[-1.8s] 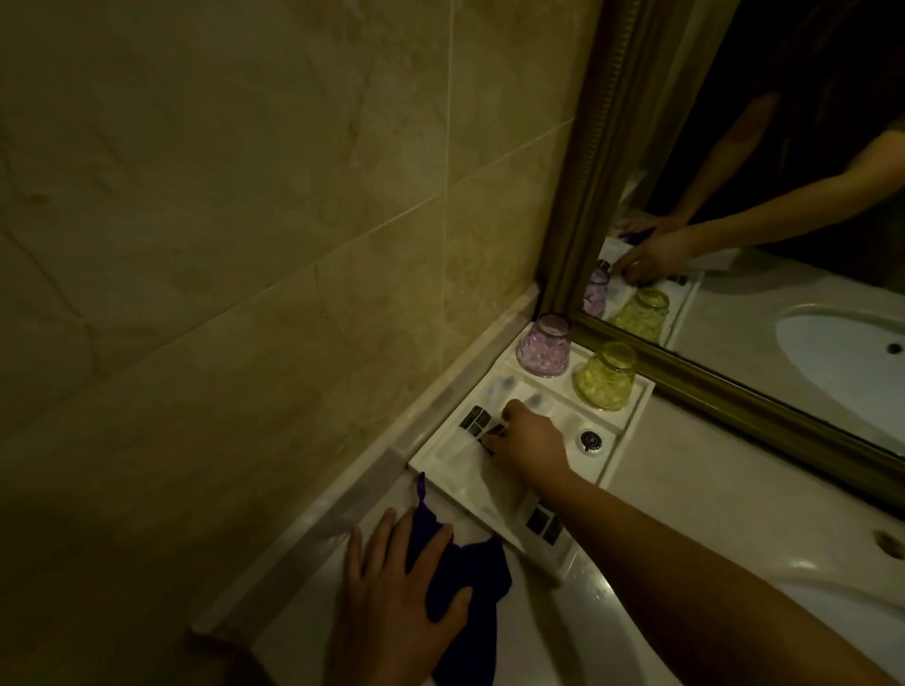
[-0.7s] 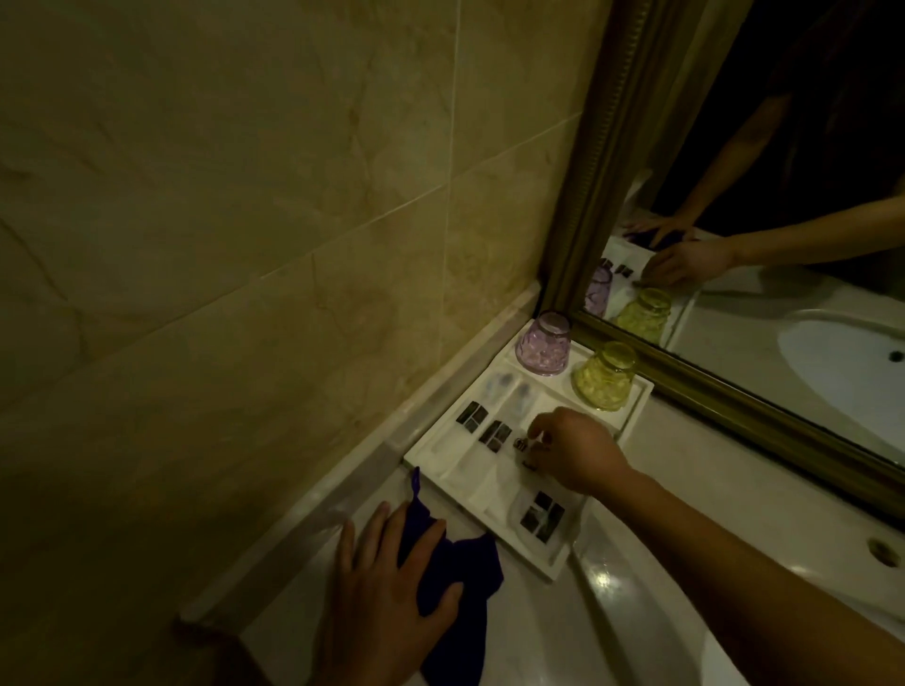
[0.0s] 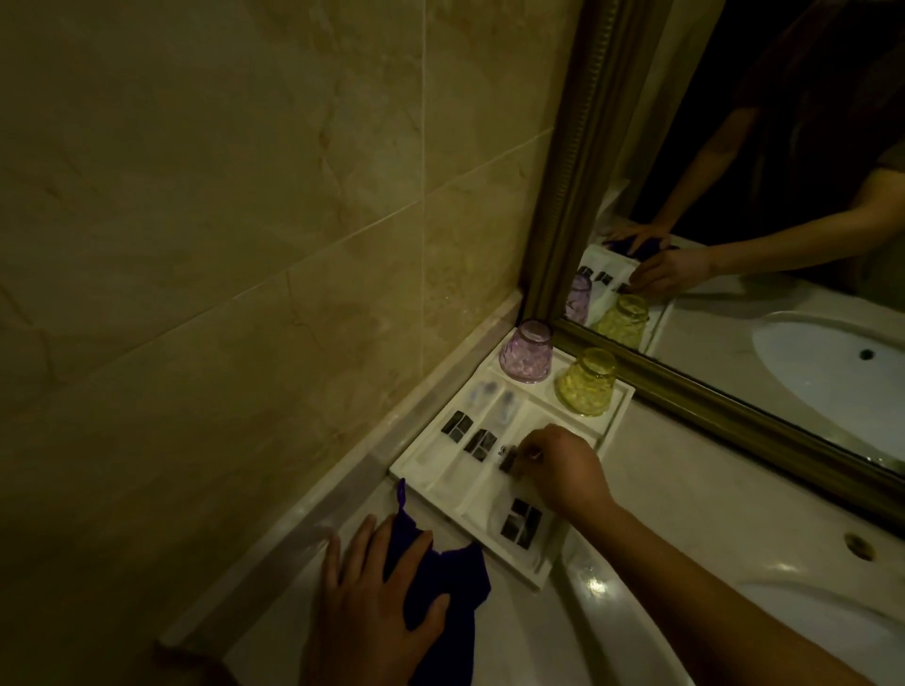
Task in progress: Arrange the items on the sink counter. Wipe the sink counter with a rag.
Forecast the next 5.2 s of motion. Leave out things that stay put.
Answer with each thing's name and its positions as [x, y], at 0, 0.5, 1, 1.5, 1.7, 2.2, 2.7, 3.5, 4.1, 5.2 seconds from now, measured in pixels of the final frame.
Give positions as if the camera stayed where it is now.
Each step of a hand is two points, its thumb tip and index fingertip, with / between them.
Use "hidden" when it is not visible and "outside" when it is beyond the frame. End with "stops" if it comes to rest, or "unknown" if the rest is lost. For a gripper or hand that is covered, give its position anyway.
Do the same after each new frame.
dark purple rag: [443, 597] [443, 597] [443, 597] [443, 597] [443, 597] [441, 603] [434, 625] outside outside outside
left hand: [443, 615]/[428, 553] [444, 612]/[428, 554] [444, 614]/[429, 556] [443, 609]/[428, 553] [442, 604]/[425, 550] [442, 597]/[424, 540] [455, 592]/[426, 550] outside/[468, 651] outside/[471, 659] outside/[468, 664]
right hand: [522, 458]/[518, 454] [512, 502]/[513, 490] [498, 495]/[493, 476] [524, 512]/[522, 501] [571, 475]/[555, 442] [560, 507]/[553, 477] [441, 642]/[443, 575] outside outside outside

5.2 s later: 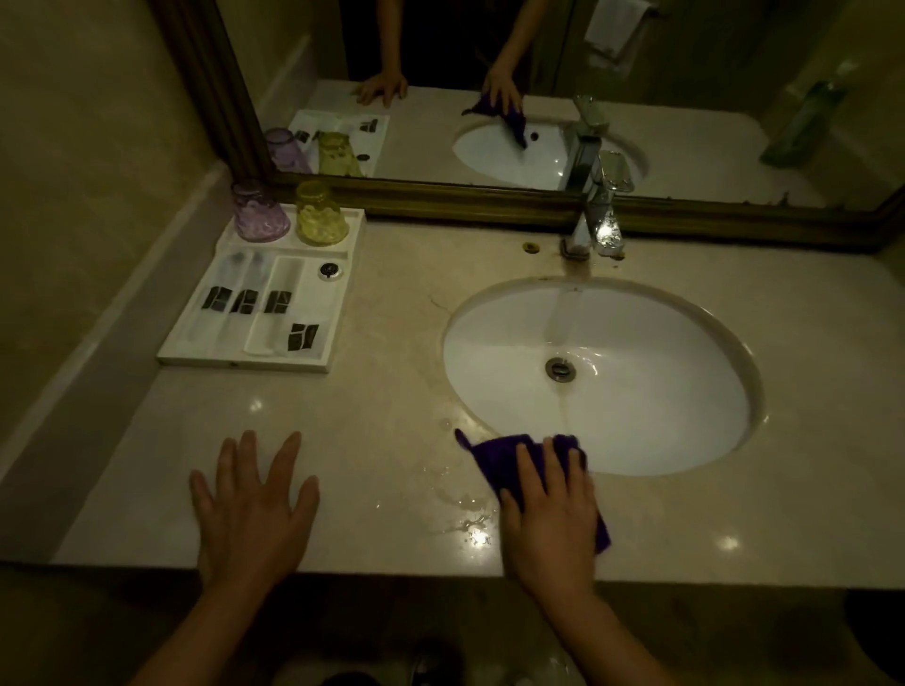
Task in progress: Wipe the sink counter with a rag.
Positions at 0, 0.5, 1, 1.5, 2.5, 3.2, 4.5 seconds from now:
dark purple rag: [537, 484] [514, 482] [459, 459] [443, 444] [408, 526] [398, 509] [334, 426]
left hand: [311, 481]/[292, 440] [310, 479]/[291, 441] [310, 480]/[290, 441] [309, 482]/[289, 440] [295, 472]/[286, 431] [285, 473]/[276, 436] [272, 472]/[267, 443]
right hand: [510, 496]/[524, 455] [474, 475]/[483, 432] [421, 446]/[429, 406] [408, 431]/[410, 402] [377, 577]/[349, 534] [370, 535]/[338, 509] [309, 443]/[306, 406]

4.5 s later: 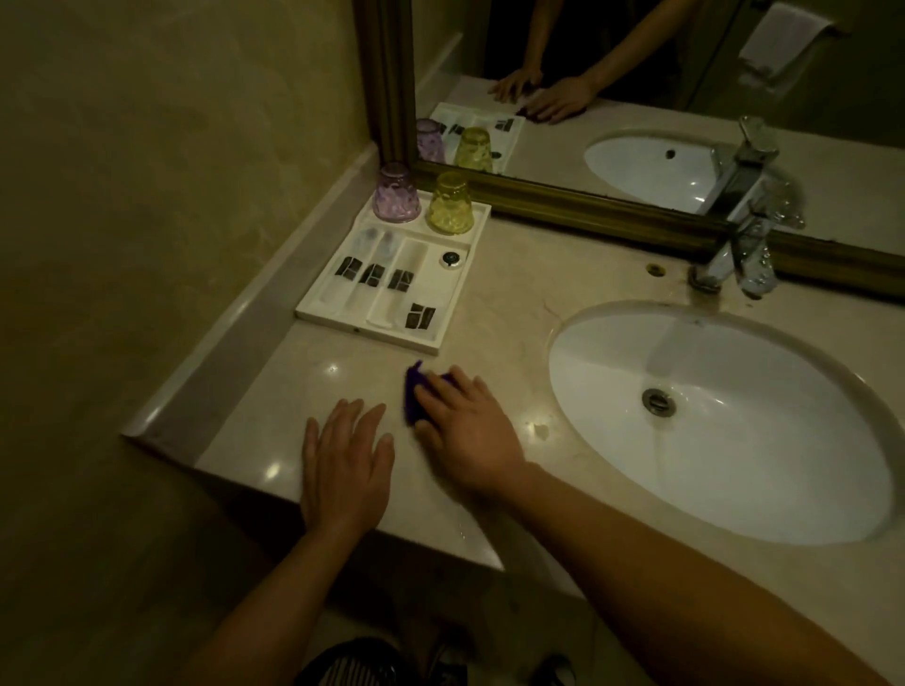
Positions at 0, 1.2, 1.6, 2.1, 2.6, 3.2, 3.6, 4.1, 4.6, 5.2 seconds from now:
dark purple rag: [441, 407] [608, 538] [745, 600] [684, 588] [556, 453] [473, 453] [502, 396] [412, 473] [481, 360] [543, 444]
left hand: [384, 437]/[377, 409] [396, 446]/[380, 419] [400, 449]/[382, 421] [431, 472]/[426, 422] [419, 463]/[413, 417] [332, 436]/[327, 398] stops
right hand: [419, 418]/[418, 383] [514, 506]/[536, 450] [677, 520]/[711, 498] [615, 517]/[640, 486] [504, 409]/[526, 379] [408, 425]/[422, 398] [453, 364]/[462, 352] [377, 464]/[376, 413] [437, 369]/[465, 329] [508, 466]/[529, 406]

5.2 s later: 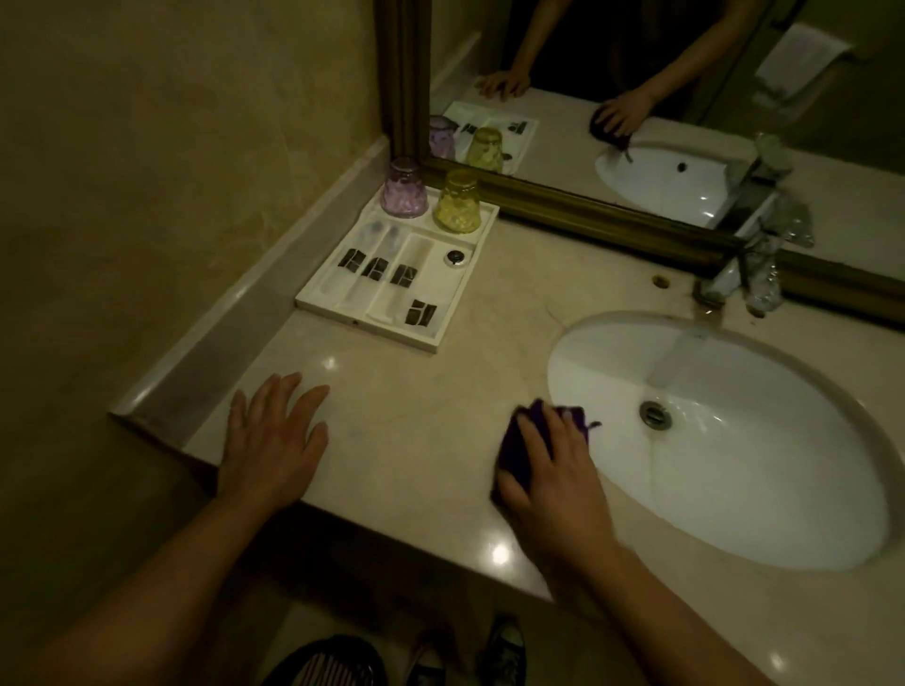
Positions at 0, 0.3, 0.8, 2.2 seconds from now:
dark purple rag: [537, 450] [568, 510] [592, 521] [343, 379]
left hand: [320, 423]/[321, 387] [391, 462]/[388, 419] [355, 441]/[342, 397] [304, 423]/[270, 384]
right hand: [500, 470]/[525, 410] [528, 571]/[538, 497] [533, 555]/[559, 500] [331, 407]/[334, 346]

